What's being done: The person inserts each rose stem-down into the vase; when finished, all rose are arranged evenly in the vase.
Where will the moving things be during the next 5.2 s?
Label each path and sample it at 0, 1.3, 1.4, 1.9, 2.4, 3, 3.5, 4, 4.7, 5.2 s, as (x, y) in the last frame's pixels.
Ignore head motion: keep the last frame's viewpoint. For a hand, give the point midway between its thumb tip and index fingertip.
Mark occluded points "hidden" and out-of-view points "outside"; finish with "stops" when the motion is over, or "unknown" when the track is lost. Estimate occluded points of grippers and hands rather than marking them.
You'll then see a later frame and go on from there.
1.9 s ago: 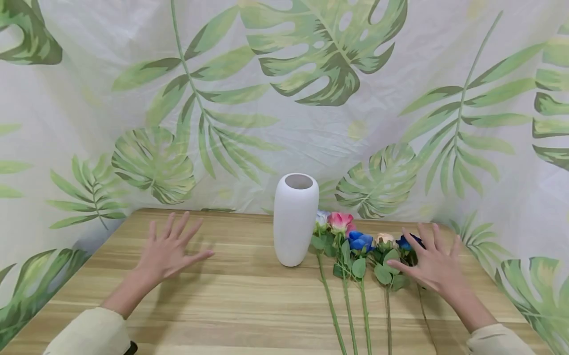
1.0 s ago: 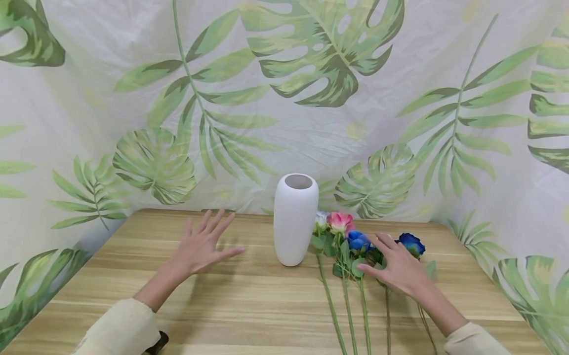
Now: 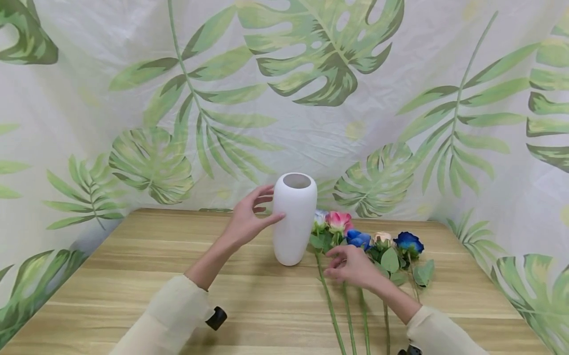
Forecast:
pale lavender rose: (320, 266) (320, 265) (320, 265) (327, 257) (340, 233) (361, 208) (373, 189) (401, 173) (421, 163) (432, 151)
left hand: (270, 199) (278, 189) (278, 189) (277, 193) stops
right hand: (314, 263) (309, 270) (311, 269) (313, 258) (326, 240) (345, 219) (355, 202) (377, 184) (392, 168) (394, 156)

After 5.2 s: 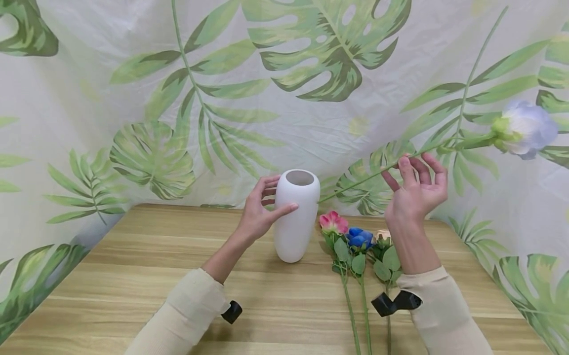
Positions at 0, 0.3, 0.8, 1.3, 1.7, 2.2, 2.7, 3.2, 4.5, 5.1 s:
pale lavender rose: (438, 149) (441, 148) (434, 150) (415, 144) (400, 143) (386, 144) (379, 138) (362, 137) (336, 131) (335, 131)
right hand: (400, 154) (402, 150) (401, 152) (380, 148) (365, 150) (349, 153) (337, 153) (324, 157) (313, 155) (314, 153)

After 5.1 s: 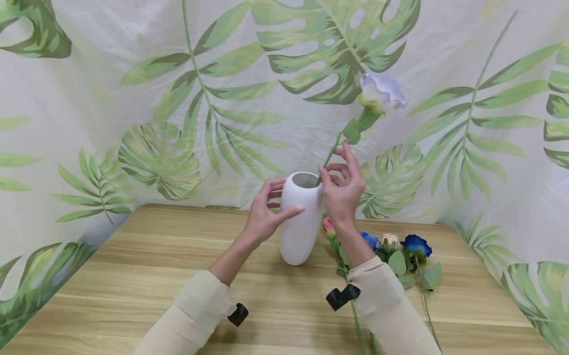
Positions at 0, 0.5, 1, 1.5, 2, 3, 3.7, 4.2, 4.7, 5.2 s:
pale lavender rose: (342, 133) (334, 134) (334, 140) (330, 140) (320, 144) (318, 147) (290, 163) stops
right hand: (321, 155) (308, 160) (306, 161) (312, 163) (308, 164) (311, 165) (310, 169) (319, 181) (330, 223) (334, 248)

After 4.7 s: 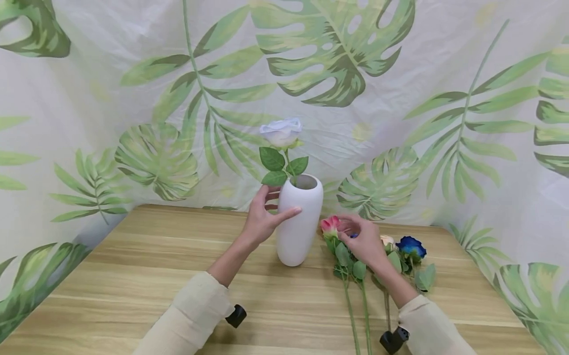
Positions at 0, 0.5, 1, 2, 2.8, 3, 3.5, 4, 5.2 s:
pink rose: (343, 271) (343, 271) (344, 272) (340, 266) (343, 267) (343, 261) (349, 254) (352, 249) (362, 231)
right hand: (327, 224) (331, 249) (325, 259) (323, 252) (324, 253) (326, 247) (331, 237) (338, 226) (343, 222)

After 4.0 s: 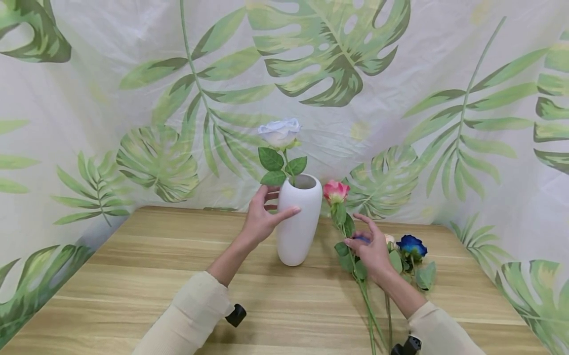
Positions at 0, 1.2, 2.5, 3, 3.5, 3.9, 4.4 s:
pink rose: (350, 248) (359, 230) (365, 216) (376, 201) (387, 191) (391, 185) (392, 181)
right hand: (337, 225) (342, 221) (351, 206) (366, 190) (382, 179) (383, 176) (381, 173)

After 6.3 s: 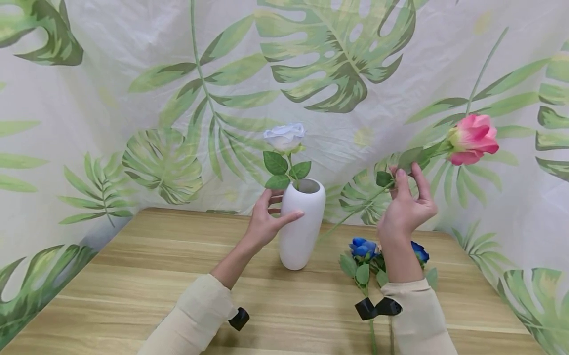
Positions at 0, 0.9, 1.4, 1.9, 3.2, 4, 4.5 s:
pink rose: (405, 173) (415, 160) (415, 160) (416, 165) (389, 163) (366, 156) (347, 158)
right hand: (395, 165) (410, 153) (412, 151) (415, 159) (384, 157) (357, 148) (328, 157)

